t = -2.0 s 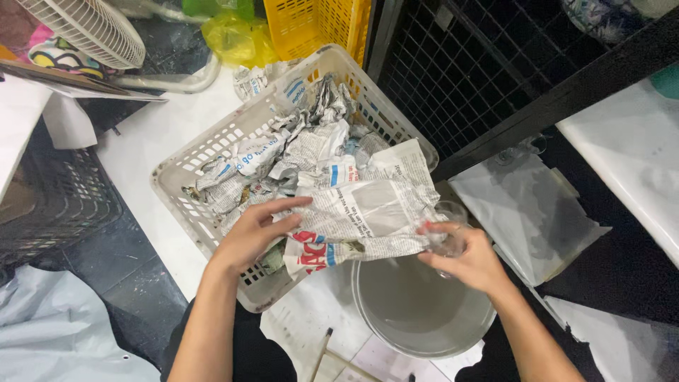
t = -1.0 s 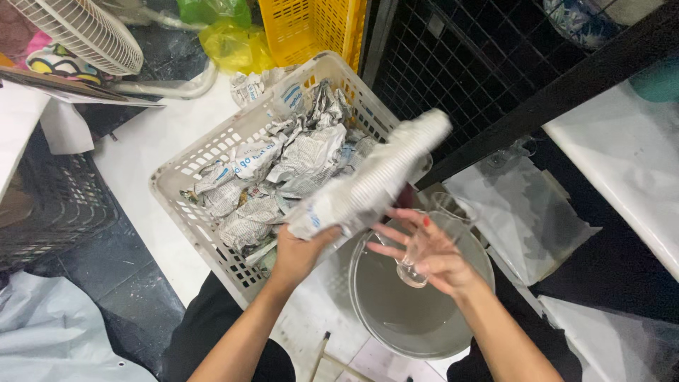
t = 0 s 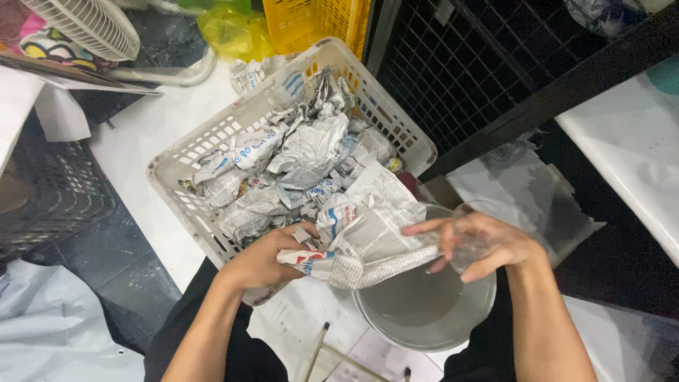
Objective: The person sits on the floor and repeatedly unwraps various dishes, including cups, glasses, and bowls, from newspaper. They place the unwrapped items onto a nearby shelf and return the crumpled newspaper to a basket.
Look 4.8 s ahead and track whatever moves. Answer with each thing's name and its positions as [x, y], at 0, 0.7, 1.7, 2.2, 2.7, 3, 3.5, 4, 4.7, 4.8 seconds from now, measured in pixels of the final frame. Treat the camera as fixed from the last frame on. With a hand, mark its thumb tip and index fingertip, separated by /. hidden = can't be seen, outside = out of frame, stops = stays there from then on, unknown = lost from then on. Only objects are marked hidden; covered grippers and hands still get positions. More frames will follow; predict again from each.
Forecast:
clear drinking glass: [474, 239] [453, 217] [416, 240] [424, 220] [422, 229] [440, 233] [411, 255] [425, 227] [399, 224] [400, 223]
newspaper sheet with red and blue print: [366, 233] [352, 225] [350, 191] [365, 214] [361, 231] [366, 256] [352, 254] [368, 220] [360, 228] [360, 229]
left hand: [305, 277]/[318, 263] [302, 246]/[278, 223] [349, 211]/[349, 194] [361, 230]/[352, 182] [346, 222]/[354, 209] [344, 235]/[358, 239] [343, 233]/[351, 239] [361, 245]/[367, 226] [353, 246]/[359, 226] [353, 243]/[360, 226]
right hand: [468, 277]/[452, 255] [441, 241]/[438, 231] [404, 262]/[383, 213] [402, 250]/[393, 206] [408, 265]/[389, 224] [437, 259]/[402, 211] [408, 297]/[372, 259] [408, 264]/[386, 221] [379, 252]/[385, 217] [381, 248]/[390, 217]

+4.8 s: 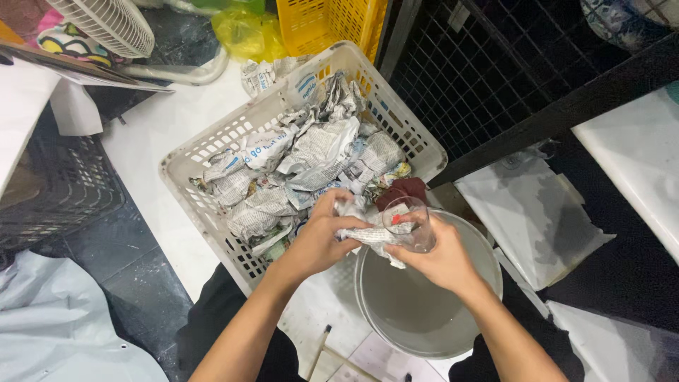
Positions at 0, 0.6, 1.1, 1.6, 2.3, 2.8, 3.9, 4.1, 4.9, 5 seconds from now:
clear drinking glass: [410, 225] [411, 225] [404, 228] [403, 240] [415, 218] [471, 223] outside outside hidden hidden
newspaper sheet with red and blue print: [369, 230] [375, 258] [307, 83] [331, 93] [349, 89] [345, 102] stops
left hand: [362, 244]/[370, 227] [376, 255]/[376, 247] [293, 109]/[295, 78] [320, 109]/[316, 89] [348, 102]/[340, 76] [490, 264]/[482, 208] outside outside [403, 237]/[399, 227] [375, 219]/[371, 213]
right hand: [390, 250]/[400, 219] [386, 249]/[395, 221] [382, 256]/[387, 225] [385, 270]/[387, 234] [405, 243]/[406, 201] [456, 249]/[498, 208] [500, 244]/[499, 231] [493, 245]/[488, 231] [422, 255]/[418, 242] [413, 248]/[411, 236]

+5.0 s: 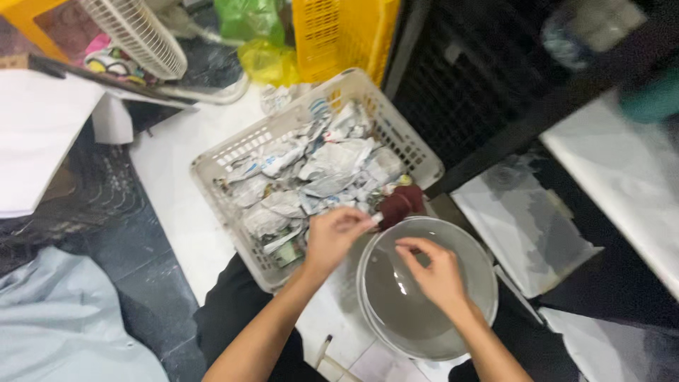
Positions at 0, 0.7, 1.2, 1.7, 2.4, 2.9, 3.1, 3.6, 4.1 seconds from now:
crumpled newspaper wrapper with blue print: [342, 202] [342, 202] [331, 220] [359, 229] [390, 312] [388, 287] [388, 286] [391, 287] [406, 303]
left hand: [368, 222]/[365, 217] [308, 185]/[303, 180] [318, 197]/[316, 186] [355, 225]/[365, 213] [381, 290]/[391, 281] [370, 271]/[380, 261] [370, 274]/[378, 259] [385, 331]/[385, 267] [396, 318]/[401, 298]
right hand: [400, 251]/[400, 240] [348, 214]/[361, 205] [346, 215]/[358, 207] [376, 227]/[377, 223] [411, 310]/[409, 298] [423, 296]/[421, 298] [422, 298]/[417, 297] [414, 299]/[414, 289] [422, 286]/[419, 278]

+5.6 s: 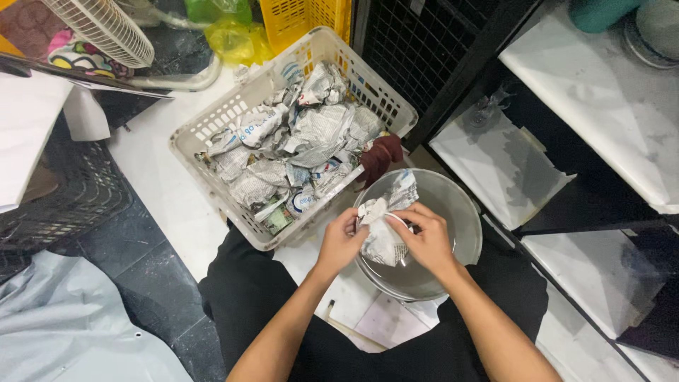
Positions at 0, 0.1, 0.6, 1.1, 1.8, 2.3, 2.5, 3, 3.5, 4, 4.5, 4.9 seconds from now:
crumpled newspaper wrapper with blue print: [387, 218] [386, 216] [391, 207] [393, 209] [383, 220] [364, 215] [360, 207] [370, 204] [377, 196] [362, 184] [365, 179] [377, 194]
small white dish: [388, 226] [389, 224] [388, 223] [386, 229] [387, 223] [374, 216] [370, 220] [378, 227] [375, 230] [387, 225] [399, 219] [430, 209]
left hand: [369, 226]/[370, 214] [364, 226]/[368, 212] [385, 236]/[372, 201] [367, 233]/[368, 220] [377, 230]/[363, 197] [359, 214]/[364, 203] [355, 211]/[361, 199] [365, 219]/[368, 203] [367, 214]/[365, 200] [346, 205]/[354, 191] [367, 225]/[365, 194] [374, 229]/[375, 208]
right hand: [390, 222]/[390, 213] [390, 219]/[391, 210] [393, 216]/[394, 207] [386, 226]/[385, 216] [394, 214]/[394, 208] [396, 226]/[397, 219] [407, 234]/[404, 233] [389, 228]/[396, 234] [390, 225]/[396, 226] [405, 215]/[402, 213] [417, 213]/[415, 219] [451, 209]/[437, 215]

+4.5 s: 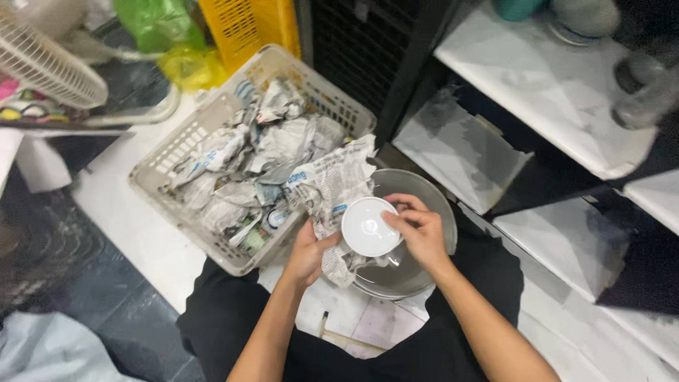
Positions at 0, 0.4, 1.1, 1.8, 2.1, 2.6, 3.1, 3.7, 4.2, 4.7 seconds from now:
crumpled newspaper wrapper with blue print: [334, 191] [349, 204] [357, 208] [347, 223] [338, 199] [348, 195] [345, 194] [357, 207] [347, 199] [325, 205]
small white dish: [371, 226] [399, 212] [397, 266] [398, 274] [417, 232] [423, 202] [416, 205] [417, 245] [389, 255] [375, 276]
left hand: [342, 235]/[337, 206] [350, 238]/[349, 217] [343, 236]/[355, 220] [340, 226]/[347, 225] [322, 219]/[327, 205] [323, 229]/[283, 182] [335, 232]/[339, 210] [345, 234]/[353, 231] [329, 225]/[309, 197] [321, 216]/[320, 198]
right hand: [387, 218]/[387, 224] [418, 209]/[406, 217] [398, 244]/[388, 245] [398, 250]/[393, 255] [419, 214]/[401, 216] [427, 196]/[406, 188] [424, 199]/[404, 195] [410, 220]/[389, 230] [390, 229]/[381, 234] [375, 250]/[370, 258]

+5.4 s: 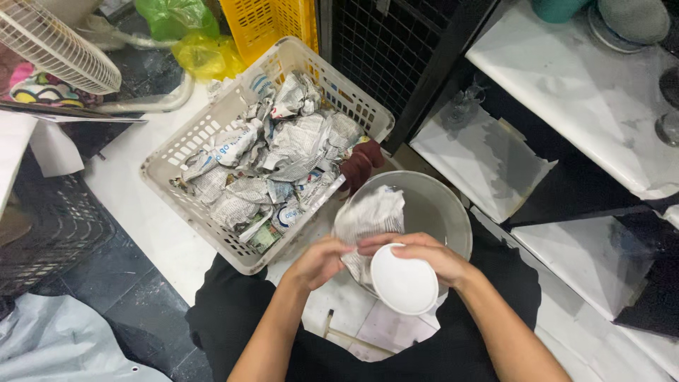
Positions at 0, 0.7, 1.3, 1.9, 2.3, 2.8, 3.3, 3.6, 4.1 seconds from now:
crumpled newspaper wrapper with blue print: [368, 223] [362, 227] [369, 241] [374, 216] [373, 217] [366, 219] [370, 249] [366, 245] [362, 251]
small white dish: [404, 279] [427, 247] [426, 241] [424, 221] [408, 228] [390, 252] [396, 287] [392, 284] [399, 280]
left hand: [353, 249]/[368, 228] [355, 253]/[359, 224] [346, 240]/[359, 234] [353, 225]/[363, 215] [363, 238]/[367, 214] [362, 246]/[365, 224] [364, 255]/[369, 241] [363, 248]/[368, 243] [360, 248]/[364, 234]
right hand: [395, 250]/[366, 249] [420, 223]/[396, 228] [424, 223]/[404, 225] [427, 206]/[408, 202] [412, 211]/[392, 210] [393, 229]/[379, 231] [392, 265]/[385, 272] [389, 261]/[382, 264] [394, 258]/[388, 267]

